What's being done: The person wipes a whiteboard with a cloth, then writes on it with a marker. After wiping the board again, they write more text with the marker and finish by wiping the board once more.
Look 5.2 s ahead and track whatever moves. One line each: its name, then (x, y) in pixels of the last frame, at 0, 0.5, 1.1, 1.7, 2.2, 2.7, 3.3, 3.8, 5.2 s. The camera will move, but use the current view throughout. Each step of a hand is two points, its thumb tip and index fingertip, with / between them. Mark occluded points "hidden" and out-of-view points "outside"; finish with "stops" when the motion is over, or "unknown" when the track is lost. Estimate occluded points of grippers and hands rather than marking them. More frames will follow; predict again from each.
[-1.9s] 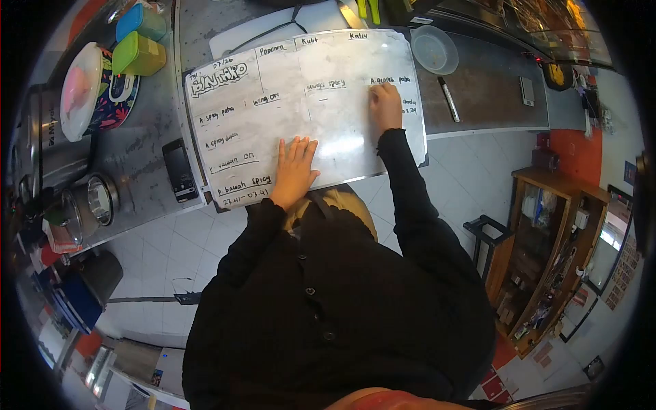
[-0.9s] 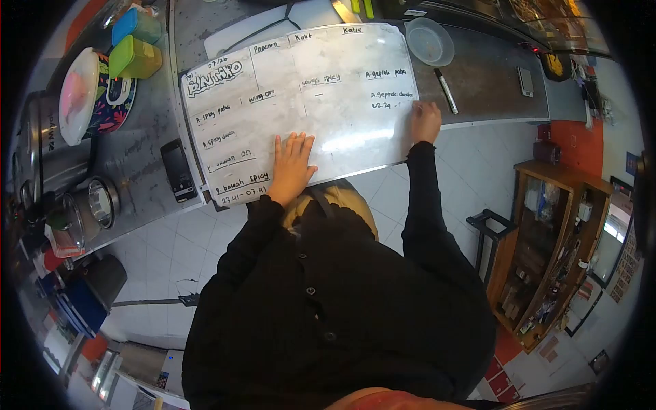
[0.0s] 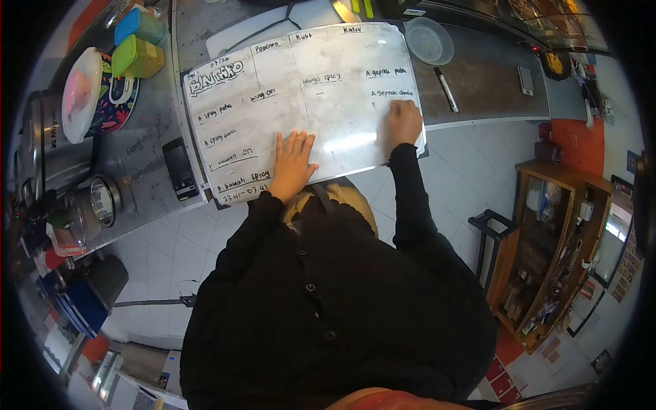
white tissue: hidden (396, 101) (290, 152) (279, 185) (251, 188) (221, 196) (235, 193) (265, 187) (245, 195)
right hand: (392, 106)/(391, 105) (395, 103)/(398, 101) (289, 140)/(281, 138) (287, 188)/(286, 183) (254, 193)/(252, 190) (229, 201)/(224, 200) (241, 196)/(239, 196) (271, 188)/(269, 186) (249, 195)/(246, 195)

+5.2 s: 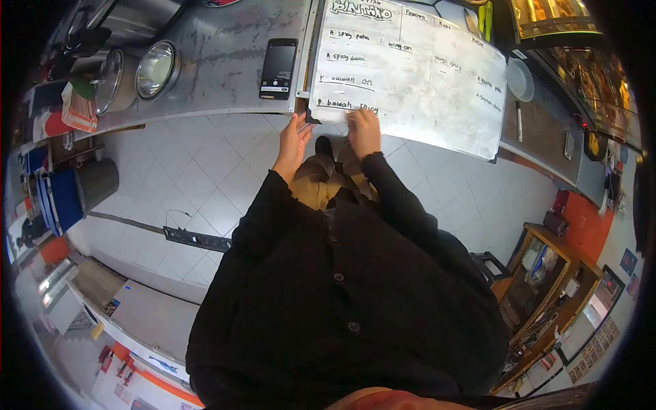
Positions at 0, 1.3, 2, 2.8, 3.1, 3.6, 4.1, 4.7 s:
white tissue: (347, 119) (490, 150) (518, 145) (510, 147) (514, 151) (495, 148) (469, 133) hidden
whiteboard marker: (520, 123) (520, 123) (520, 123) (520, 123) (520, 123) (520, 123) (529, 115) (458, 71)
black marker cap: (518, 105) (518, 105) (518, 105) (518, 105) (518, 105) (518, 105) (525, 97) (426, 79)
left hand: (293, 113)/(305, 113) (485, 135)/(486, 137) (517, 138)/(514, 131) (497, 133)/(490, 117) (505, 124)/(502, 118) (497, 143)/(493, 138) (471, 122)/(471, 115) (432, 76)/(425, 67)
right hand: (351, 121)/(349, 120) (497, 138)/(497, 135) (523, 148)/(528, 139) (521, 141)/(513, 128) (521, 143)/(516, 136) (509, 130)/(509, 121) (528, 119)/(529, 118) (472, 59)/(463, 64)

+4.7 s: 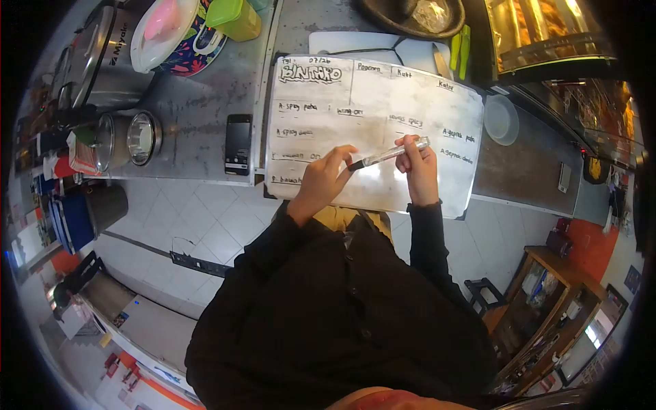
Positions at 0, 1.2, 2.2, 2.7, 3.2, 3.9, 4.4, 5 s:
whiteboard marker: (391, 154) (362, 160) (392, 158) (421, 130) (415, 130) (423, 133) stops
black marker cap: (356, 166) hidden (369, 238) hidden hidden hidden hidden hidden
left hand: (358, 166)/(352, 156) (343, 191)/(338, 190) (372, 250)/(364, 251) unknown
right hand: (408, 137)/(398, 144) (349, 142)/(351, 174) (417, 154)/(384, 154) (409, 117)/(416, 118) (400, 115)/(408, 122) (409, 115)/(414, 124) stops

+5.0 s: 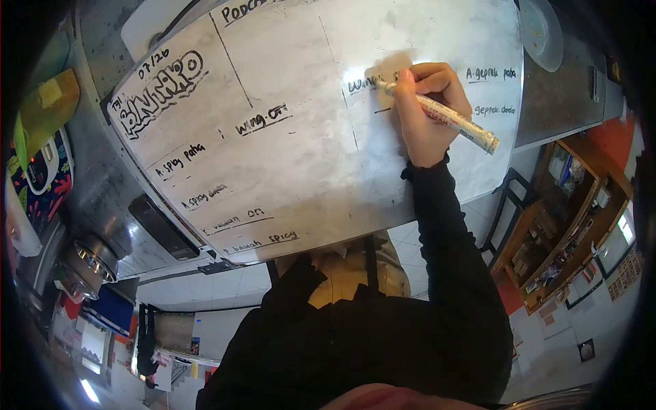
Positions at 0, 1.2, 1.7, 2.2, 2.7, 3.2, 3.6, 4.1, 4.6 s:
whiteboard marker: (443, 114) (567, 236) (506, 214) (502, 226) (579, 223) (522, 200) (543, 143) (521, 126) (518, 124)
black marker cap: hidden hidden hidden hidden hidden hidden hidden (423, 203) (445, 162)
left hand: (344, 236)/(347, 246) (341, 232)/(347, 242) (351, 224)/(357, 234) (345, 216)/(352, 225) (352, 215)/(359, 224) (355, 228)/(364, 226) (385, 248)/(384, 237) (435, 181)/(427, 195) (445, 140)/(438, 155)
right hand: (403, 74)/(417, 90) (562, 181)/(566, 189) (584, 253)/(589, 251) (461, 198)/(469, 200) (569, 220)/(567, 209) (536, 202)/(547, 200) (520, 117)/(527, 117) (501, 92)/(512, 104) (491, 89)/(503, 106)

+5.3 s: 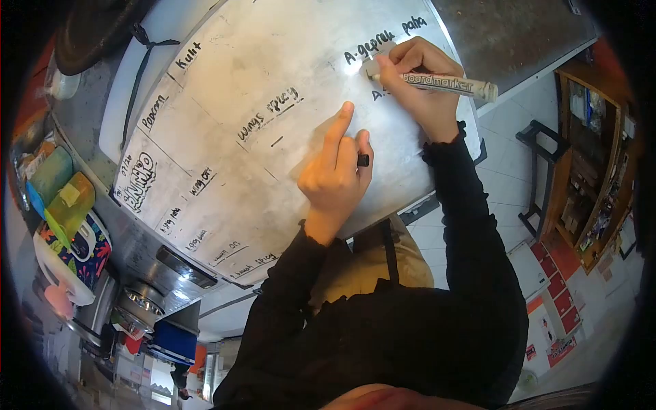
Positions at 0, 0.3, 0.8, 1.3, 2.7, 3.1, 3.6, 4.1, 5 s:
whiteboard marker: (437, 83) (442, 80) (445, 78) (456, 80) (458, 72) (462, 73) (464, 76) (495, 79) (483, 75)
right hand: (375, 65)/(400, 73) (388, 53)/(408, 66) (389, 52)/(411, 62) (401, 51)/(419, 67) (401, 48)/(424, 59) (403, 50)/(423, 60) (410, 47)/(427, 58) (460, 38)/(469, 54) (433, 39)/(449, 50)

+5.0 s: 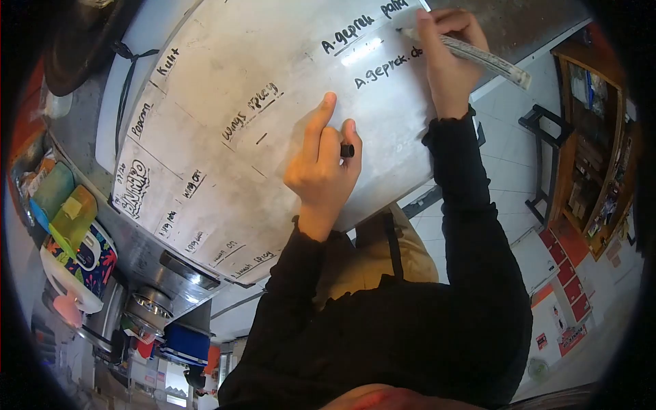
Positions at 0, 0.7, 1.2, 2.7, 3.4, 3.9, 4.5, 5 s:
whiteboard marker: (469, 53) (491, 65) (495, 72) (468, 48) (481, 49) (481, 49) (491, 57) (487, 137)
right hand: (412, 20)/(430, 30) (471, 28)/(477, 33) (467, 39)/(484, 44) (421, 17)/(438, 35) (441, 13)/(455, 32) (445, 14)/(458, 35) (457, 17)/(467, 37) (456, 95)/(476, 109)

